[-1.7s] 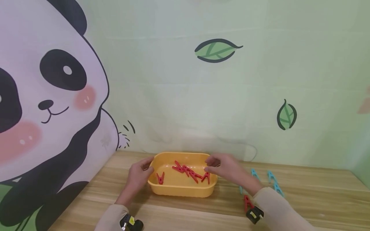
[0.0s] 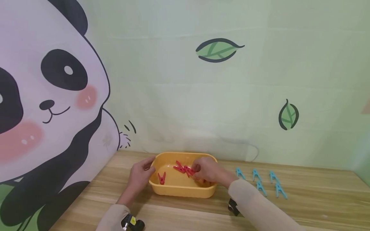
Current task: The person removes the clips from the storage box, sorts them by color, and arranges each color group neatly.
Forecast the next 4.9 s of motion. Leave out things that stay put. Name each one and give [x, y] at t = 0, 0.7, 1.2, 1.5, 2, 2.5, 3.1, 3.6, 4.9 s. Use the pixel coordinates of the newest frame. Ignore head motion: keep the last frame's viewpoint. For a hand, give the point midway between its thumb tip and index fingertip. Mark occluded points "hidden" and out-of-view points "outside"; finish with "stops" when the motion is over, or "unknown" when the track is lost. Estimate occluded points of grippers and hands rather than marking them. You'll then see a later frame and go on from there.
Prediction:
red clothes clip: [194, 173] [201, 167] [218, 169] [229, 172] [244, 179] [258, 188] [265, 197] [265, 202] [267, 204]
right hand: [190, 169] [198, 164] [213, 165] [223, 168] [237, 175] [250, 182] [257, 190] [256, 193] [254, 188]

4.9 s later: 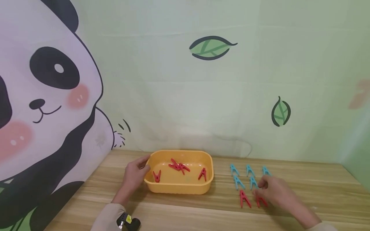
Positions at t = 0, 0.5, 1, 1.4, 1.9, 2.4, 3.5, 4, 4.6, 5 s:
red clothes clip: [183, 169] [183, 169] [183, 169] [183, 169] [183, 169] [182, 168] [184, 163] [192, 165] [213, 169] [228, 174]
right hand: [248, 184] [228, 171] [198, 163] [185, 161] [182, 161] [181, 164] [183, 161] [191, 163] [209, 166] [224, 171]

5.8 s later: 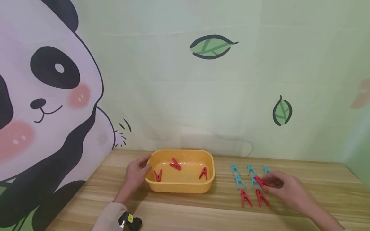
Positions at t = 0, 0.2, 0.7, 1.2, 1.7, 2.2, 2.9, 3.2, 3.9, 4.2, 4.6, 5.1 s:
red clothes clip: [260, 182] [266, 185] [275, 193] [280, 199] [280, 199] [280, 199] [281, 202] stops
right hand: [253, 179] [259, 182] [268, 188] [272, 194] [270, 194] [269, 192] [249, 175] [234, 171] [196, 163] [186, 163] [176, 164] [170, 166]

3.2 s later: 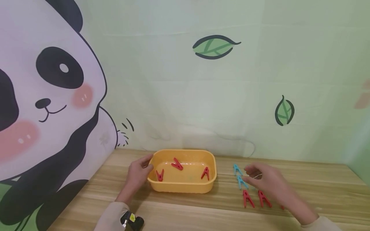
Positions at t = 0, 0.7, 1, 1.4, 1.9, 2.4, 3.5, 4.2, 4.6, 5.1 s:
red clothes clip: [160, 176] [160, 176] [160, 176] [160, 176] [160, 176] [160, 176] [161, 175] [166, 171] [172, 170] [184, 172]
right hand: [236, 171] [198, 163] [188, 163] [178, 164] [172, 166] [167, 168] [162, 169] [168, 169] [174, 168] [186, 169]

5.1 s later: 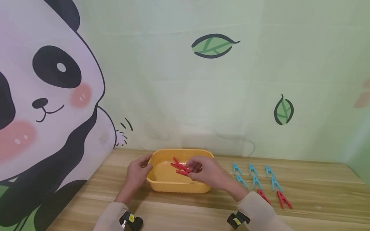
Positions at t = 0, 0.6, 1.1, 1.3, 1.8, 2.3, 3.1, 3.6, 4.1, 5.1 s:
red clothes clip: [183, 171] [207, 180] [226, 187] [233, 192] [246, 211] [248, 219] [248, 221] [251, 221] [253, 221] [253, 223]
right hand: [185, 169] [206, 176] [222, 183] [228, 187] [242, 204] [242, 211] [243, 206] [242, 207] [243, 207] [224, 180]

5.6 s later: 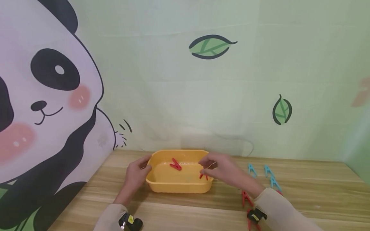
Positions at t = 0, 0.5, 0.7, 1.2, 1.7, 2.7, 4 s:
red clothes clip: [176, 165] [176, 165] [176, 165] [176, 165] [175, 165] [173, 165] [201, 173]
right hand: [197, 165] [183, 160] [181, 160] [176, 160] [175, 162] [175, 162] [201, 171]

